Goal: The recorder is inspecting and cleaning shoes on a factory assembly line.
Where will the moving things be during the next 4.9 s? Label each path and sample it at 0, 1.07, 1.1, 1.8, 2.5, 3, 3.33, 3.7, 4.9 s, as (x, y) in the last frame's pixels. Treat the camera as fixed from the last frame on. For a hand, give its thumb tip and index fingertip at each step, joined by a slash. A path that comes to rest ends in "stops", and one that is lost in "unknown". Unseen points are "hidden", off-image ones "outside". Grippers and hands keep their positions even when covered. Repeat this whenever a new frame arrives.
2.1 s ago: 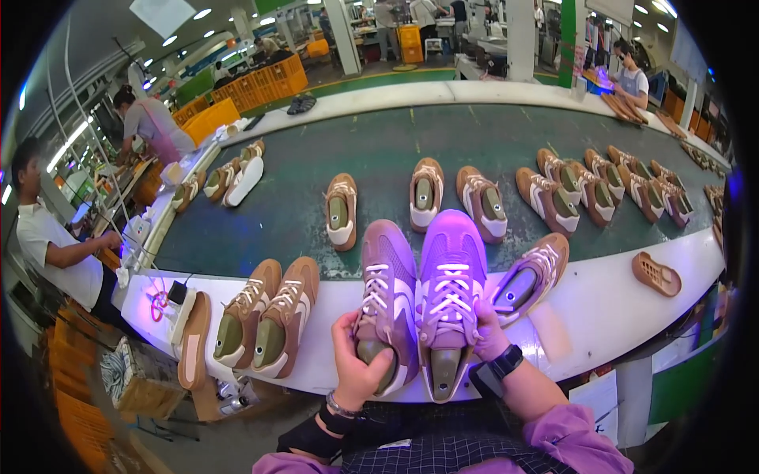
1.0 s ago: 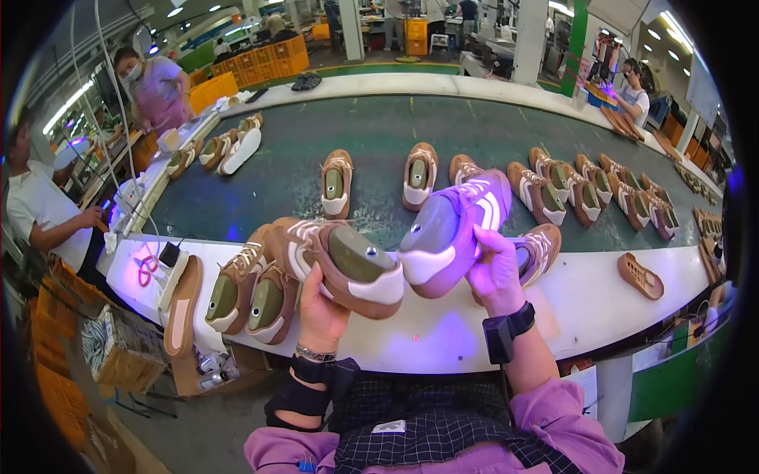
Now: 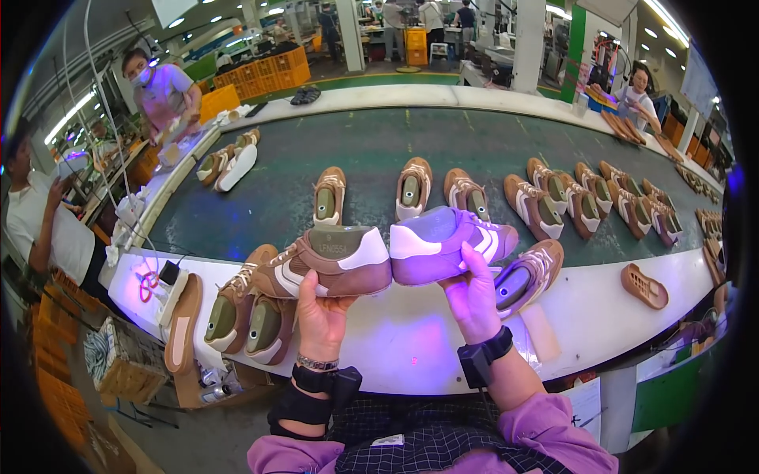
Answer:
brown sneaker with white stripe: (323, 264) (328, 270) (327, 271) (354, 304) stops
brown sneaker with white stripe: (452, 246) (465, 253) (465, 253) (453, 297) (533, 303) (547, 283) (547, 283) (543, 310) (557, 311)
brown sneaker with white stripe: (328, 197) (328, 197) (328, 197) (328, 197) (321, 200) (338, 187) (424, 256) (449, 314) (526, 300)
brown sneaker with white stripe: (528, 277) (528, 277) (528, 277) (528, 277) (552, 258) (573, 263) stops
thin white cleaning pen with teal tip: hidden hidden hidden hidden hidden (598, 350) (548, 359) (567, 341) (460, 167)
left hand: (310, 272)/(323, 257) (319, 278)/(330, 263) (319, 279)/(330, 263) (315, 313)/(331, 305) (327, 194)/(310, 193) (333, 185)/(334, 187) (389, 296)/(386, 268) (443, 357)/(416, 318) (404, 310)/(392, 290)
right hand: (468, 244)/(457, 231) (474, 256)/(469, 258) (474, 255)/(469, 254) (480, 280)/(437, 283) (563, 314)/(551, 316) (586, 313)/(576, 311) (530, 329)/(542, 299) (552, 328)/(568, 293) (432, 177)/(423, 180)

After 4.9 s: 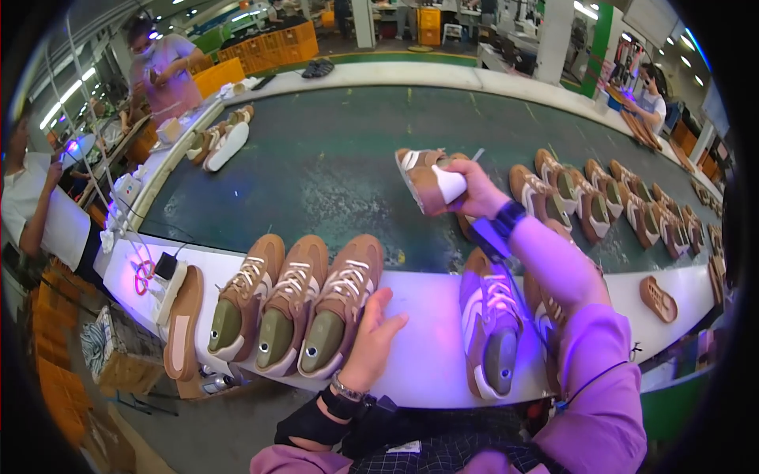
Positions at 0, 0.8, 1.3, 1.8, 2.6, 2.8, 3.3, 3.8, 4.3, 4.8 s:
brown sneaker with white stripe: (342, 303) (342, 303) (342, 303) (342, 303) (379, 315) (372, 293) (368, 296) (377, 317) (347, 365) (349, 386)
brown sneaker with white stripe: (429, 180) (500, 325) (469, 314) (474, 306) (480, 301) (477, 302) (451, 303) (446, 313) (426, 372) (420, 393)
thin white cleaning pen with teal tip: (474, 159) (566, 365) (506, 326) (513, 322) (516, 317) (513, 319) (514, 329) (527, 354) (541, 380) (542, 428)
left hand: (403, 316)/(391, 290) (437, 301)/(465, 292) (468, 349)/(457, 279) (362, 330)/(330, 291) (387, 310)/(389, 297) (367, 315)/(375, 275) (348, 340)/(388, 290) (352, 319)/(382, 305) (350, 393)/(395, 375) (348, 405)/(395, 389)
right hand: (443, 167)/(432, 170) (533, 378)/(514, 326) (501, 354)/(475, 294) (499, 337)/(482, 292) (501, 331)/(486, 290) (493, 327)/(486, 288) (483, 340)/(457, 294) (479, 297)/(446, 292) (498, 359)/(462, 335) (528, 381)/(541, 355)

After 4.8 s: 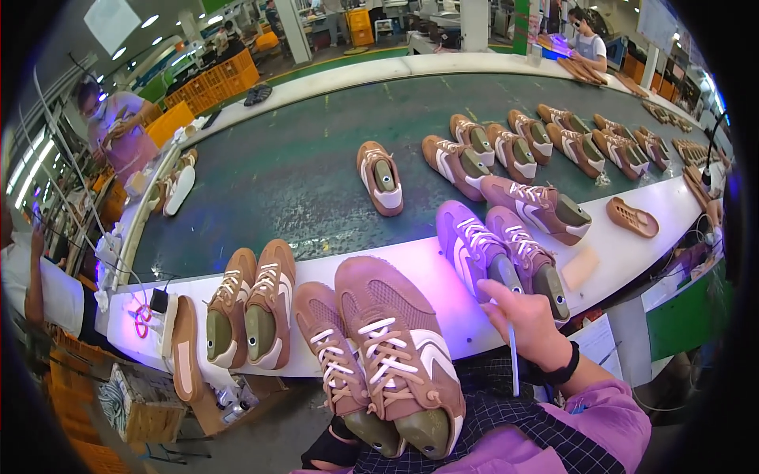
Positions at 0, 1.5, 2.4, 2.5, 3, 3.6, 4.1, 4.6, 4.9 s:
brown sneaker with white stripe: (336, 361) (323, 278) (330, 266) (330, 264) (324, 273) (355, 299) (370, 308) (345, 281) (352, 291)
brown sneaker with white stripe: (398, 353) (473, 230) (475, 227) (475, 227) (478, 233) (457, 261) (417, 309) stops
thin white cleaning pen with teal tip: (514, 355) hidden hidden hidden hidden hidden (437, 323) (418, 308) (427, 322)
left hand: (337, 377)/(375, 354) (290, 293)/(305, 265) (298, 278)/(316, 251) (300, 275)/(316, 250) (298, 283)/(310, 257) (306, 298)/(341, 271) (316, 313)/(371, 289) (352, 323)/(307, 235) (359, 332)/(331, 242)
right hand: (484, 313)/(486, 286) (496, 233)/(467, 221) (500, 230)/(472, 220) (500, 229)/(473, 219) (499, 235)/(475, 226) (485, 246)/(454, 235) (397, 357)/(384, 271) (375, 325)/(353, 236) (387, 332)/(364, 247)

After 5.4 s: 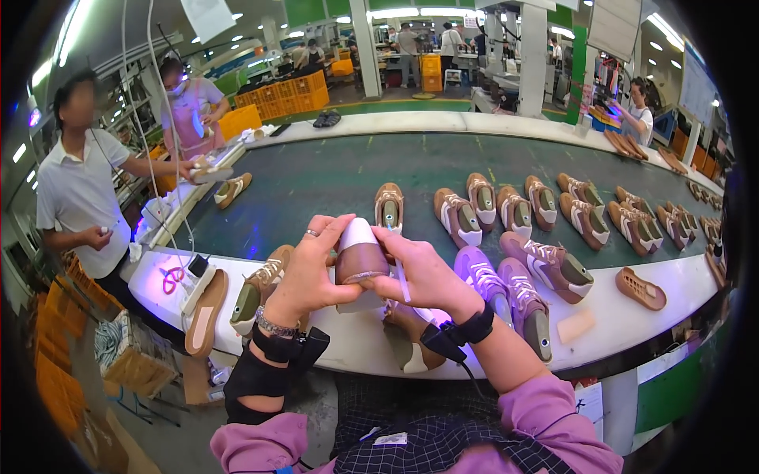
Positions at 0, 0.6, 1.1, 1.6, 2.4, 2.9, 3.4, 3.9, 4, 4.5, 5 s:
brown sneaker with white stripe: (361, 254) (356, 243) (346, 253) (354, 272) (452, 191) hidden hidden hidden (423, 195) (430, 191) (440, 208)
thin white cleaning pen with teal tip: (402, 278) (392, 276) (390, 269) hidden hidden hidden hidden hidden hidden hidden hidden
left hand: (362, 282)/(356, 218) (350, 270)/(363, 205) (340, 287)/(334, 218) (343, 298)/(366, 253) (458, 212)/(466, 159) (462, 202)/(467, 151) (437, 233)/(454, 170) (449, 214)/(460, 157) (450, 211)/(460, 156) (456, 210)/(468, 153) (443, 221)/(454, 171)
right hand: (372, 282)/(372, 229) (368, 277)/(378, 220) (351, 276)/(367, 234) (393, 263)/(397, 262) (509, 137)/(502, 142) (500, 130)/(494, 134) (493, 134)/(487, 137) (495, 136)/(490, 139) (492, 136)/(488, 140) (497, 134)/(487, 137) (497, 140)/(492, 142)

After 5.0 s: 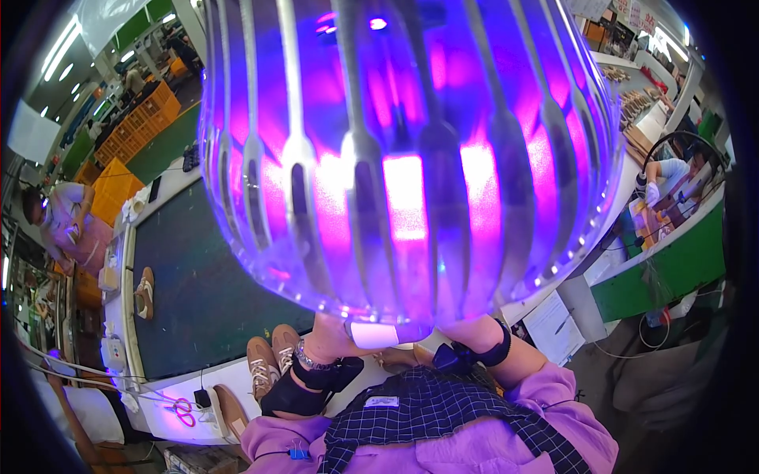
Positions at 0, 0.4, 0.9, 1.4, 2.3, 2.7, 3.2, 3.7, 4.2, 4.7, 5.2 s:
brown sneaker with white stripe: (387, 333) (387, 331) (386, 331) (387, 330) (389, 326) (389, 320) (389, 319) (387, 314) (392, 320) stops
thin white cleaning pen with teal tip: hidden hidden hidden hidden hidden (500, 281) (489, 306) (497, 302) (486, 271) (473, 279) (456, 296)
left hand: (393, 339)/(381, 288) (396, 340)/(387, 286) (392, 339)/(387, 285) (391, 340)/(387, 285) (398, 339)/(392, 287) (398, 340)/(392, 286) (399, 339)/(393, 285) (394, 343)/(395, 291) (399, 353)/(406, 301) (395, 356)/(405, 302) (392, 353)/(399, 303)
right hand: (420, 275)/(413, 268) (419, 272)/(413, 269) (423, 278)/(421, 278) (427, 277)/(422, 277) (435, 285)/(434, 283) (435, 295)/(435, 290) (436, 310)/(437, 304) (446, 321)/(443, 320) (439, 290)/(434, 291) (440, 294)/(433, 297) (431, 306)/(427, 306)

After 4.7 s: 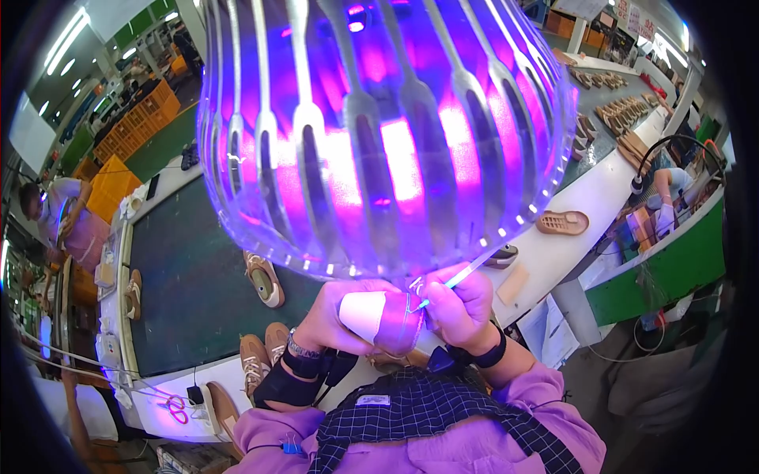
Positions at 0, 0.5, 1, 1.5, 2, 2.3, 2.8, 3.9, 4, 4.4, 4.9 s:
brown sneaker with white stripe: (381, 319) (378, 317) (378, 320) (363, 340) (327, 351) (291, 377) (294, 356) (318, 299) (318, 299) (316, 302) (300, 311)
brown sneaker with white stripe: hidden hidden hidden (324, 349) (324, 349) (324, 349) (364, 346) (423, 275) (422, 275) (423, 277) (408, 278)
thin white cleaning pen with teal tip: (460, 276) (443, 292) (434, 284) (450, 266) (404, 327) (380, 356) hidden hidden hidden hidden hidden
left hand: (383, 351)/(394, 299) (381, 349)/(388, 300) (379, 351)/(388, 300) (351, 358)/(368, 311) (293, 378)/(270, 326) (265, 378)/(299, 354) (273, 358)/(284, 341) (296, 307)/(308, 293) (296, 307)/(308, 293) (296, 309)/(307, 295) (286, 316)/(296, 302)
right hand: (427, 290)/(421, 293) (419, 301)/(415, 301) (422, 283)/(416, 288) (429, 274)/(413, 278) (360, 353)/(335, 345) (341, 370)/(336, 350) (383, 347)/(383, 328) (438, 271)/(429, 262) (437, 271)/(429, 262) (435, 274)/(424, 266) (421, 277)/(416, 266)

